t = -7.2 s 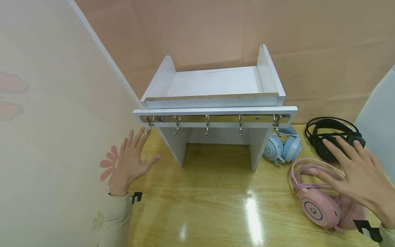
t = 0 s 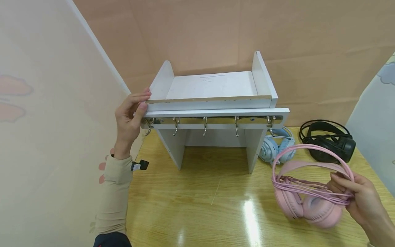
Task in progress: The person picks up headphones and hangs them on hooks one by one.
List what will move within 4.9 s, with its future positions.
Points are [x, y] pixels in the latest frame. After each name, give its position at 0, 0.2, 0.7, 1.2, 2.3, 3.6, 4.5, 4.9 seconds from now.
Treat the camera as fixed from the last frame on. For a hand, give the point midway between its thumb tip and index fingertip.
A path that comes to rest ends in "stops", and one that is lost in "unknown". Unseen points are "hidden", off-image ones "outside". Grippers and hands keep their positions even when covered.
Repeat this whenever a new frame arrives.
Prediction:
pink headphones: [312, 189] [310, 189] [303, 190] [295, 189] [270, 183] [248, 179] [233, 179] [228, 176]
right hand: [343, 181] [341, 181] [337, 182] [335, 183] [297, 170] [270, 164] [253, 162] [246, 160]

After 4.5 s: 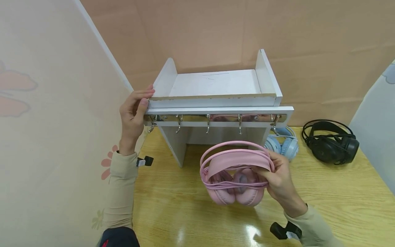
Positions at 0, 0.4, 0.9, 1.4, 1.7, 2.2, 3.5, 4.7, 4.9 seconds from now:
pink headphones: [236, 177] [230, 174] [222, 172] [214, 170] [211, 168] [204, 167] [187, 165] [175, 160] [174, 159]
right hand: [255, 161] [249, 158] [241, 157] [232, 156] [228, 155] [222, 156] [203, 156] [187, 153] [185, 153]

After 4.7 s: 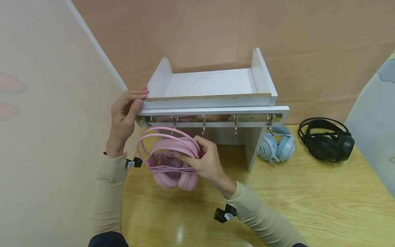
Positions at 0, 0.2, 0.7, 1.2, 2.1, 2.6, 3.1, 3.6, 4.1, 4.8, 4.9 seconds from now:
pink headphones: [171, 161] [169, 161] [168, 160] [168, 160] [165, 159] [163, 158] [162, 156] [160, 156] [160, 155] stops
right hand: [182, 154] [180, 154] [177, 154] [175, 155] [169, 156] [166, 155] [166, 153] stops

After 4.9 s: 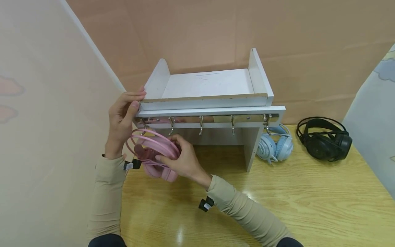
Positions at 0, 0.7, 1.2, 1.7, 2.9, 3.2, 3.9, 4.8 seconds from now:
right hand: [163, 151] [165, 152] [177, 151] [193, 152] [231, 146] [240, 146] [257, 145] unknown

